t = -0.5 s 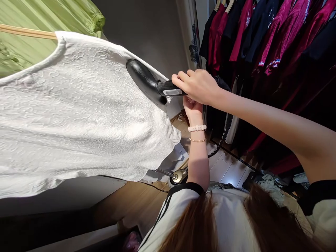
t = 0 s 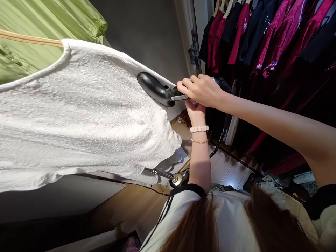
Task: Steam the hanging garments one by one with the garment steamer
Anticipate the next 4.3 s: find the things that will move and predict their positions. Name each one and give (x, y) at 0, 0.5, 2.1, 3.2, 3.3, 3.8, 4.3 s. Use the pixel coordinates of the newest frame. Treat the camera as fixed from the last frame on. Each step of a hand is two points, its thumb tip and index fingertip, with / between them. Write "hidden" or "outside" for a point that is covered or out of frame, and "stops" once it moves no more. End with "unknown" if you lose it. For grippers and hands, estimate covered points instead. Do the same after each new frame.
black garment steamer head: (160, 91) (165, 31) (207, 159) (230, 151) (237, 154) (201, 143) (155, 126)
white short-sleeved top on wooden hanger: (81, 119) (49, 129) outside (83, 145) (87, 137) (68, 142) (29, 162)
left hand: (190, 93)/(191, 96) (205, 111)/(203, 111) outside (160, 88)/(160, 86) (154, 83)/(155, 84) (105, 51)/(85, 56) (88, 72)/(86, 73)
right hand: (189, 87)/(178, 84) (196, 78)/(198, 57) (199, 178)/(205, 176) (218, 167)/(223, 167) (222, 167)/(226, 169) (190, 166)/(197, 162) (140, 154)/(154, 150)

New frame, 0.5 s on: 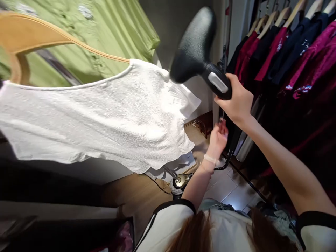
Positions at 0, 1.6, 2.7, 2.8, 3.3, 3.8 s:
black garment steamer head: (201, 56) (213, 172) (238, 171) (246, 176) (210, 155) (173, 130)
white short-sleeved top on wooden hanger: (105, 119) (55, 148) (118, 133) (122, 128) (111, 129) (85, 138)
left hand: (220, 125)/(219, 124) (74, 94)/(71, 85) (185, 100)/(186, 97) (182, 95)/(182, 95) (154, 69)/(139, 70) (138, 82)/(136, 81)
right hand: (218, 95)/(224, 78) (201, 190)/(208, 189) (223, 184)/(228, 186) (227, 186)/(230, 189) (195, 174)/(202, 173) (156, 151)/(167, 150)

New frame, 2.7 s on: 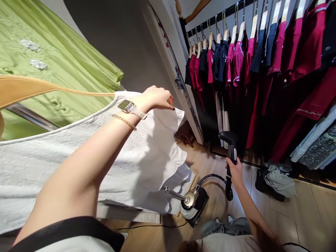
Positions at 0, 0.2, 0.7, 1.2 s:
black garment steamer head: (230, 142) (236, 143) (207, 141) (171, 133)
white short-sleeved top on wooden hanger: (118, 161) (120, 154) (110, 158) (84, 179)
left hand: (172, 105)/(170, 105) (168, 103)/(166, 104) (141, 90)/(125, 95) (130, 103)/(123, 106)
right hand: (226, 157)/(230, 158) (229, 157)/(232, 159) (204, 160)/(208, 158) (166, 154)/(173, 154)

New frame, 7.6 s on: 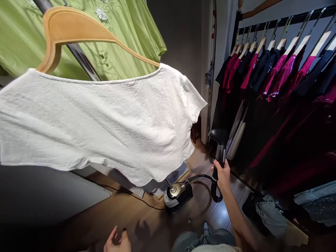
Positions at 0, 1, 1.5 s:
black garment steamer head: (220, 141) (221, 126) (193, 67)
white short-sleeved top on wooden hanger: (108, 122) (135, 121) (188, 94)
left hand: (126, 225)/(120, 224) (122, 50)/(107, 31) (107, 18)/(101, 10)
right hand: (214, 158)/(217, 159) (213, 134)/(215, 134) (194, 85)/(194, 86)

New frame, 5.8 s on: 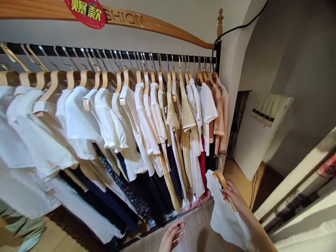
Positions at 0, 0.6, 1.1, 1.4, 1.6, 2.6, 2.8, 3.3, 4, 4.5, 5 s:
white short-sleeved top on wooden hanger: (226, 213) (219, 187) outside outside outside hidden hidden hidden hidden hidden hidden
left hand: (179, 224)/(181, 221) (181, 148)/(174, 140) outside unknown
right hand: (223, 189)/(221, 182) (221, 175)/(220, 177) unknown

